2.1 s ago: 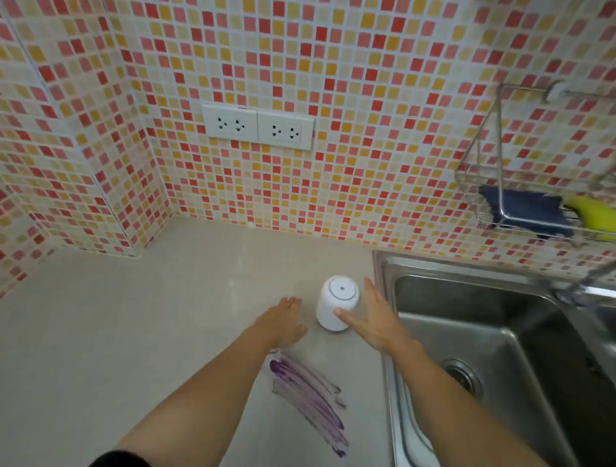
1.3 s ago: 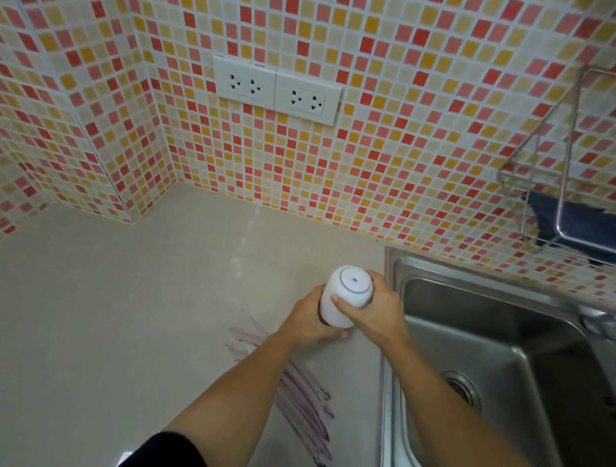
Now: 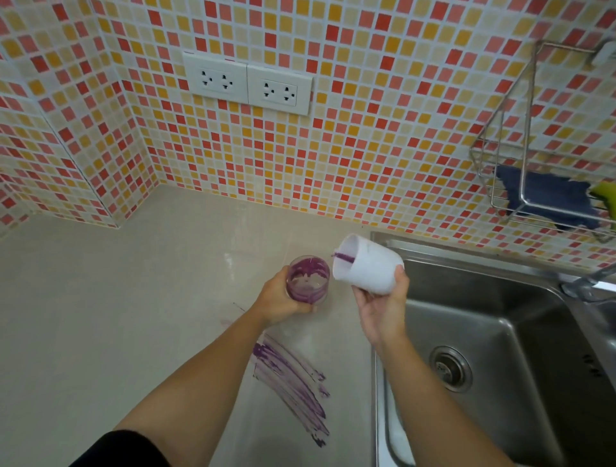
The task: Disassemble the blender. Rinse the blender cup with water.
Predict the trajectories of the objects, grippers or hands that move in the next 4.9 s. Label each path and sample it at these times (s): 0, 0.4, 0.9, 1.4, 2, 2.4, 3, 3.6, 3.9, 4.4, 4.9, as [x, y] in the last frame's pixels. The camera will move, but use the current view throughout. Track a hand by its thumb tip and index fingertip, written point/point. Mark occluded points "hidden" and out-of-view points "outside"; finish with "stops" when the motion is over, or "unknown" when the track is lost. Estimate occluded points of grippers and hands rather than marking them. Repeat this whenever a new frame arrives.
white blender motor housing: [368, 265] [366, 270] [348, 301] [337, 308] stops
clear blender cup: [308, 279] [295, 274] [285, 267] [301, 231] [505, 294] [516, 326] [534, 315] [542, 300] [570, 309] [575, 316] [590, 315]
blender blade shaft: [344, 257] [362, 237] [349, 294] [340, 299] stops
chrome faucet handle: [579, 290] [579, 290] [579, 290] [579, 290] [579, 290] [579, 290] [579, 290] [592, 296] [591, 300] [608, 305] [608, 305]
left hand: [318, 311]/[304, 269] [308, 303]/[295, 263] [299, 295]/[285, 256] [319, 261]/[304, 214] [520, 339]/[504, 282] [508, 342]/[508, 302] [532, 309]/[524, 297] [556, 328]/[533, 290] [578, 341]/[570, 298] [593, 350]/[569, 306] [607, 344]/[582, 302]
right hand: [395, 268]/[379, 262] [372, 287]/[358, 279] [327, 331]/[354, 293] [334, 350]/[378, 299] [539, 342]/[564, 326] [608, 368]/outside [606, 383]/[615, 356] [599, 324]/[613, 289] [576, 333]/[574, 294] [606, 357]/[601, 334] [607, 362]/[603, 343]

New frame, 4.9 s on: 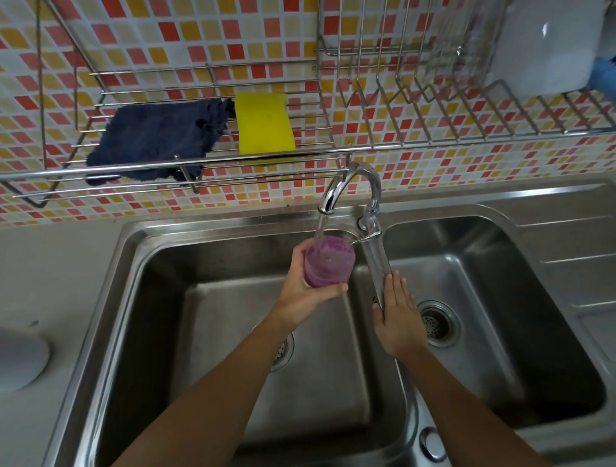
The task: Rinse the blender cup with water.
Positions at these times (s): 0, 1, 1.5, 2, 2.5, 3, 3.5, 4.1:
clear blender cup: [329, 262] [317, 279] [319, 279] [300, 291] [296, 301] [286, 297] [273, 282] [260, 293]
chrome faucet handle: [365, 238] [363, 234] [374, 225] stops
left hand: [345, 293]/[324, 247] [332, 308]/[316, 261] [334, 310]/[319, 261] [314, 321]/[299, 272] [306, 332]/[295, 282] [286, 323]/[277, 273] [263, 313]/[282, 268] [275, 326]/[270, 269]
right hand: [378, 303]/[391, 275] [368, 256]/[347, 236] [385, 233]/[377, 221] [371, 300]/[386, 273] [380, 307]/[389, 276] [383, 311]/[389, 276] [375, 308]/[389, 277] [380, 250]/[387, 226]

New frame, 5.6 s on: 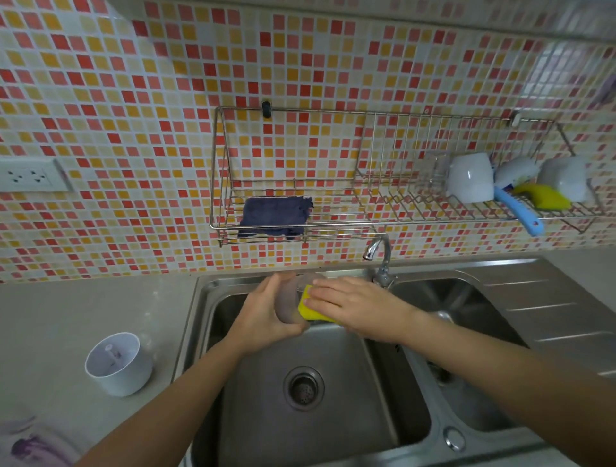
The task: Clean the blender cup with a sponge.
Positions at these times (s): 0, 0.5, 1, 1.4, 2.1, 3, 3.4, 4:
clear blender cup: [294, 299] [316, 310] [315, 290] [329, 304] [332, 291] [321, 293] [331, 313] [330, 299]
yellow sponge: [311, 305] [330, 311] [332, 314] [342, 303] [350, 307] [332, 316] [344, 315] [333, 316]
left hand: [312, 325]/[299, 276] [318, 334]/[322, 276] [325, 317]/[301, 267] [333, 333]/[333, 265] [336, 320]/[322, 269] [330, 324]/[310, 268] [335, 339]/[333, 276] [341, 329]/[323, 278]
right hand: [339, 324]/[314, 307] [340, 318]/[332, 320] [363, 330]/[325, 314] [357, 309]/[357, 317] [368, 330]/[341, 315] [353, 345]/[329, 326] [368, 334]/[368, 339] [364, 328]/[345, 333]

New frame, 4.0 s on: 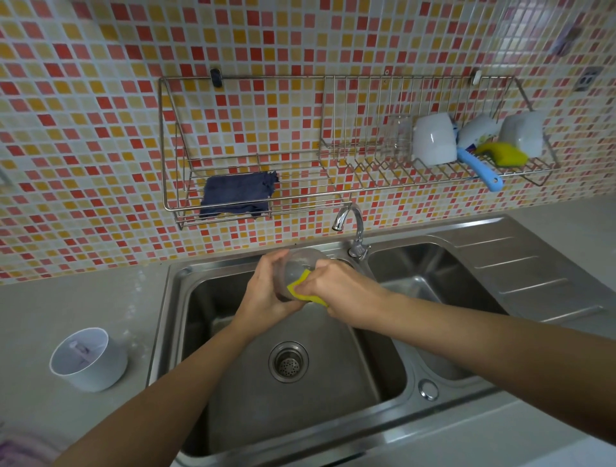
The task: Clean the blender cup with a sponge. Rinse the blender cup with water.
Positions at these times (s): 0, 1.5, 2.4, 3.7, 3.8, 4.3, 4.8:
clear blender cup: [298, 272] [286, 271] [254, 258] [334, 256] [338, 253] [334, 262] [331, 266]
yellow sponge: [303, 288] [317, 267] hidden [303, 181] stops
left hand: [312, 300]/[290, 251] [301, 299]/[272, 254] [283, 290]/[250, 247] [352, 271]/[328, 250] [356, 266]/[329, 246] [347, 276]/[333, 250] [342, 282]/[328, 253]
right hand: [333, 297]/[315, 304] [330, 270]/[305, 253] [271, 179]/[282, 168] [360, 290]/[349, 264] [362, 278]/[350, 253] [356, 267]/[354, 248] [355, 267]/[353, 247]

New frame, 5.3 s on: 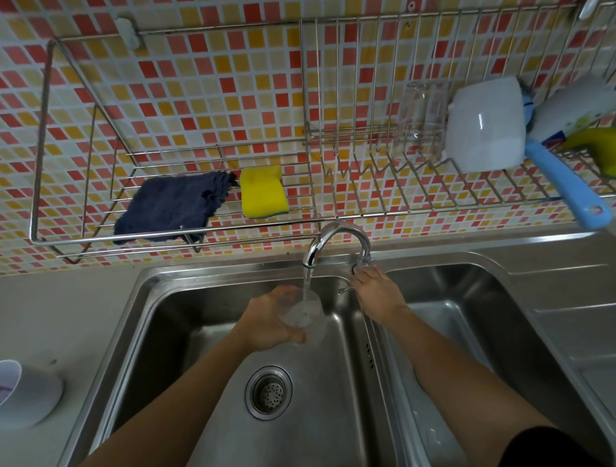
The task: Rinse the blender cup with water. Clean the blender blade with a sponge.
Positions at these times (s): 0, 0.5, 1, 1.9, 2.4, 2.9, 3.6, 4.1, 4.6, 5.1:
white blender motor housing: [26, 394] [26, 394] [26, 394] [26, 394] [26, 394] [26, 394] [26, 394] [26, 394] [5, 400] outside
clear blender cup: [303, 312] [305, 311] [304, 316] [248, 317] [245, 341] outside outside hidden hidden hidden
blender blade shaft: [5, 390] [5, 390] [5, 390] [5, 390] [5, 390] [5, 390] [5, 390] [5, 390] [0, 393] outside
chrome faucet handle: [350, 283] [353, 280] [367, 272] stops
left hand: [308, 339]/[302, 291] [308, 342]/[307, 292] [308, 347]/[300, 294] [264, 346]/[294, 310] [256, 365]/[228, 320] outside outside outside outside/[4, 369] outside
right hand: [362, 291]/[346, 272] [348, 286]/[348, 278] [363, 283]/[377, 274] [366, 342]/[371, 307] [317, 357]/[327, 327] [113, 370]/[133, 330] [81, 409]/[105, 371] [7, 424]/[50, 353] outside/[8, 364] outside/[13, 360]

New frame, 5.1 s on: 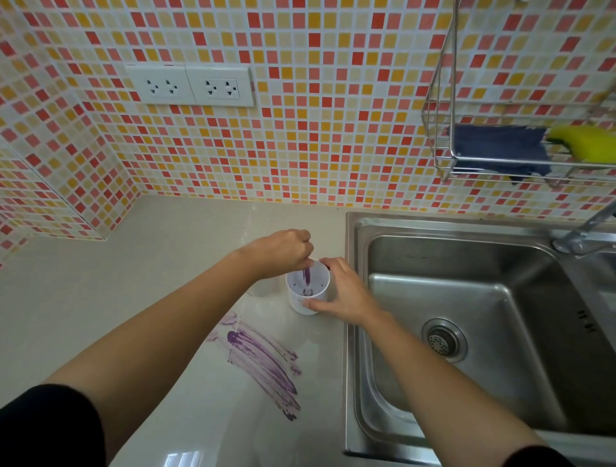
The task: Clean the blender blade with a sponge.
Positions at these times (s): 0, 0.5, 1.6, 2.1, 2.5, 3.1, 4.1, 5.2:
blender blade shaft: [307, 274] [410, 255] [534, 263] [574, 286] [589, 292] [601, 288] [587, 289] [593, 302]
yellow sponge: [586, 143] [586, 143] outside outside outside outside [615, 272] outside
left hand: [311, 261]/[308, 252] [397, 239]/[392, 249] [513, 273]/[524, 270] [566, 291]/[572, 294] [580, 292]/[589, 295] [588, 290]/[604, 296] [583, 293]/[583, 297] [583, 301]/[586, 308]
right hand: [302, 304]/[317, 260] [516, 224]/[522, 196] outside outside outside outside outside outside

